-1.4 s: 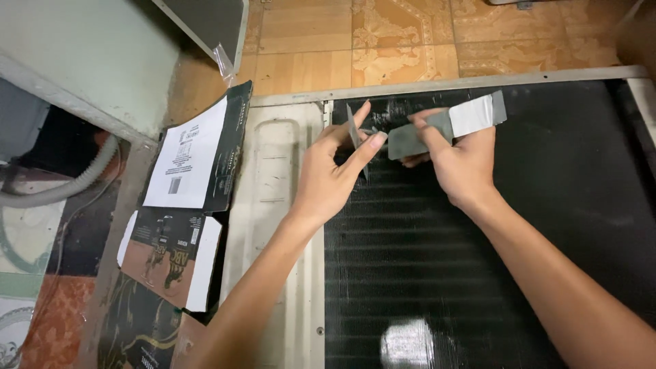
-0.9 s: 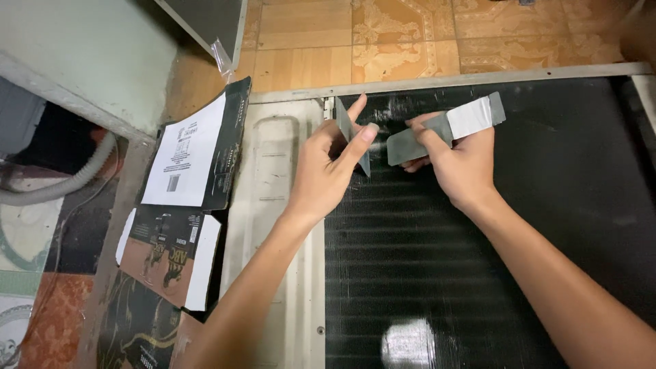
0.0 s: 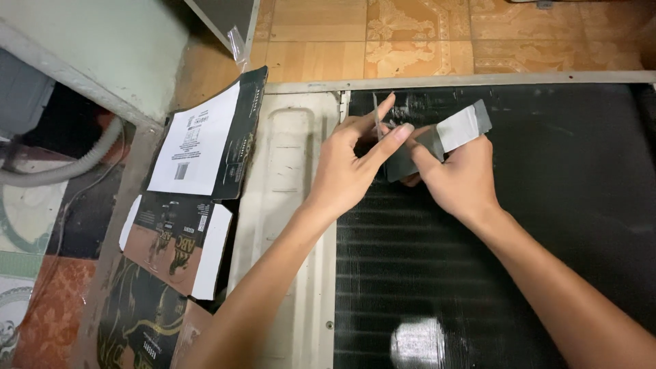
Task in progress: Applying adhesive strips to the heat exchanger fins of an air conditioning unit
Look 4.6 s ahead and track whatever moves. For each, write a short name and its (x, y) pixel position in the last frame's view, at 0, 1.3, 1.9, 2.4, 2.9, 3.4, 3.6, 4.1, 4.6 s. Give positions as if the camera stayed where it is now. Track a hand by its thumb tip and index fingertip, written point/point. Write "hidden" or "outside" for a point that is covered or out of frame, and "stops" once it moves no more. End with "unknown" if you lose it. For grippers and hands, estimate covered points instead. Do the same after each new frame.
grey adhesive strip with white backing section: (437, 140) (470, 131) (442, 146) (434, 146) (430, 145) (434, 141) (436, 140) (427, 139) (432, 146)
left hand: (407, 134)/(396, 99) (406, 127)/(401, 135) (411, 137)/(398, 102) stops
right hand: (409, 145)/(403, 150) (446, 124)/(440, 125) (415, 158)/(405, 148) (411, 152)/(403, 149) (411, 148)/(404, 156) (412, 148)/(405, 146) (414, 146)/(406, 147) (411, 146)/(408, 156) (404, 154)/(397, 148)

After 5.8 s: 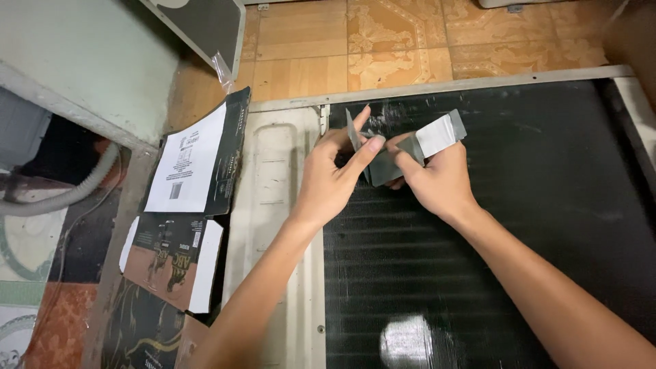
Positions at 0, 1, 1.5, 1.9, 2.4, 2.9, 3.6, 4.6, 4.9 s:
plain grey adhesive strip: (357, 142) (356, 142) (357, 143) (357, 143) (361, 145) (332, 140) (329, 148) (318, 144) (322, 144)
grey adhesive strip with white backing section: (415, 147) (413, 147) (411, 148) (410, 149) (441, 136) (453, 133) (452, 133) (446, 132) (435, 132)
left hand: (379, 143)/(372, 155) (379, 145)/(370, 113) (382, 147)/(371, 114) (383, 144)/(372, 115) (385, 145)/(377, 122) (351, 136)/(349, 134) (346, 141)/(342, 137) (340, 138)/(335, 115) (342, 136)/(338, 116)
right hand: (398, 150)/(389, 152) (395, 151)/(385, 149) (393, 151)/(385, 150) (392, 153)/(383, 153) (406, 135)/(403, 128) (431, 126)/(422, 123) (424, 125)/(420, 125) (430, 138)/(418, 121) (414, 139)/(414, 116)

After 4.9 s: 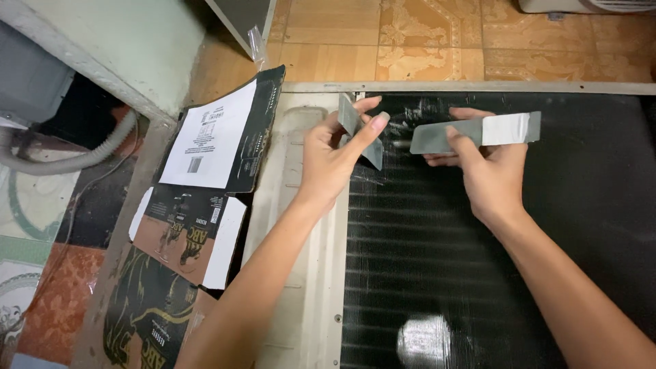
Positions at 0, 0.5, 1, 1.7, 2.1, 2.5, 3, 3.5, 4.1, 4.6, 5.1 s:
plain grey adhesive strip: (360, 131) (363, 130) (365, 128) (367, 127) (366, 126) (367, 126) (368, 128) (372, 127) (372, 125) stops
grey adhesive strip with white backing section: (476, 132) (466, 134) (463, 135) (462, 136) (462, 136) (461, 135) (460, 136) (460, 136) (459, 134) (438, 132) (433, 131)
left hand: (383, 125)/(379, 104) (387, 119)/(379, 109) (391, 118)/(382, 103) (396, 118)/(388, 116) (389, 117)/(382, 117) (393, 117)/(384, 120) (398, 120)/(388, 110) (403, 125)/(392, 101) (401, 122)/(392, 104) stops
right hand: (453, 137)/(454, 113) (443, 132)/(443, 121) (443, 132)/(440, 122) (442, 132)/(439, 122) (442, 131)/(438, 122) (441, 132)/(437, 122) (440, 131)/(439, 122) (440, 131)/(438, 121) (439, 132)/(438, 121) (404, 144)/(407, 130) (415, 137)/(416, 126)

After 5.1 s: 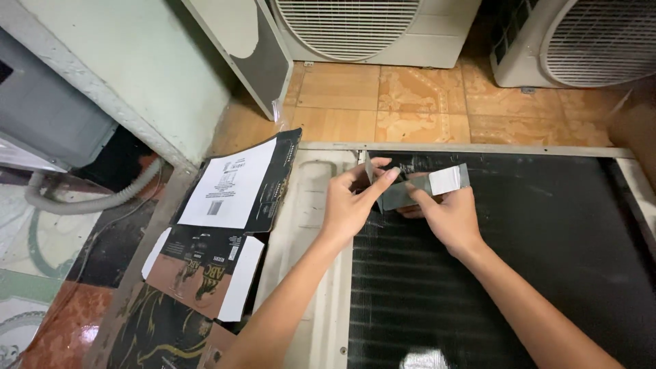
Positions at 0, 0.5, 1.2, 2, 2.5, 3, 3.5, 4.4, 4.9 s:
plain grey adhesive strip: (372, 177) (372, 181) (373, 182) (371, 178) (382, 181) (391, 190) (398, 185) (393, 185) (393, 183)
grey adhesive strip with white backing section: (425, 186) (423, 185) (424, 186) (422, 189) (484, 168) (478, 173) (475, 182) stops
left hand: (395, 176)/(387, 165) (396, 177)/(389, 167) (397, 176)/(390, 165) (392, 178)/(386, 168) (402, 219)/(388, 157) (412, 219)/(402, 171) (419, 217)/(408, 168) (417, 222)/(402, 168) (418, 217)/(401, 167)
right hand: (410, 190)/(411, 181) (410, 192)/(408, 181) (406, 194)/(401, 184) (411, 188)/(402, 185) (465, 166)/(469, 156) (460, 169)/(459, 167) (451, 189)/(451, 174) stops

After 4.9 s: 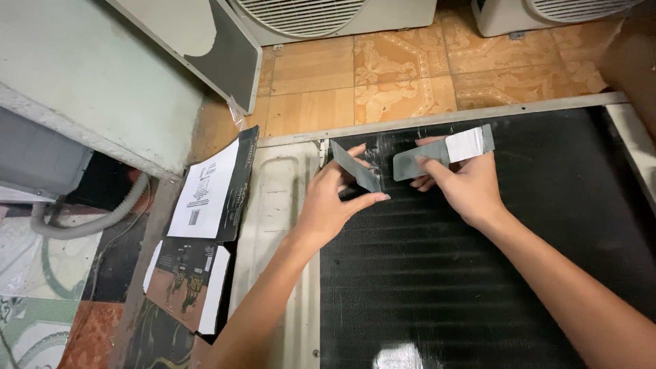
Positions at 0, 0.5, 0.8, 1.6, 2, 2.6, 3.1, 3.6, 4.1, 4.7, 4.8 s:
plain grey adhesive strip: (356, 167) (360, 170) (358, 169) (353, 166) (355, 167) (364, 164) (370, 164) stops
grey adhesive strip with white backing section: (444, 152) (443, 154) (444, 153) (441, 154) (441, 154) (435, 154) (422, 158) (417, 154) (416, 157) (423, 156) (422, 157)
right hand: (423, 162)/(418, 146) (422, 162)/(418, 146) (421, 163)/(420, 146) (420, 164)/(419, 148) (419, 163)/(419, 147) (415, 163)/(413, 154) (396, 176)/(402, 161) (394, 175)/(398, 170) (402, 165)/(395, 160) (402, 171)/(394, 156) (400, 174)/(393, 159)

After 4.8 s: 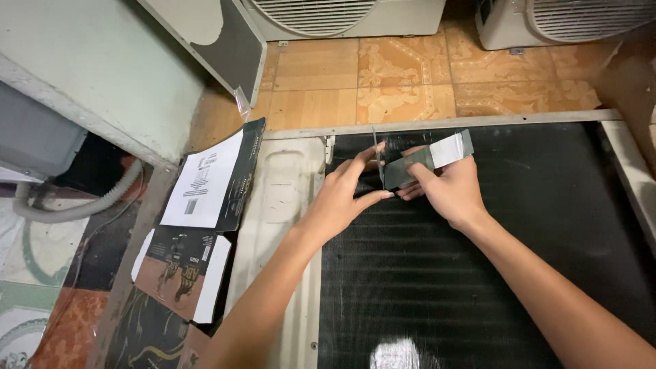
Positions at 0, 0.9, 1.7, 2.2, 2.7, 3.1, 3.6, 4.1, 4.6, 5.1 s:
grey adhesive strip with white backing section: (427, 159) (417, 153) (421, 160) (424, 160) (464, 147) (462, 148) (460, 148) (438, 166) (434, 175) (438, 178)
right hand: (406, 174)/(399, 159) (402, 165)/(393, 163) (404, 163)/(396, 159) (406, 164)/(400, 158) (446, 146)/(449, 135) (442, 152)/(441, 137) (441, 152)/(438, 135) (420, 178)/(412, 163) (419, 189)/(407, 176) (419, 190)/(407, 178)

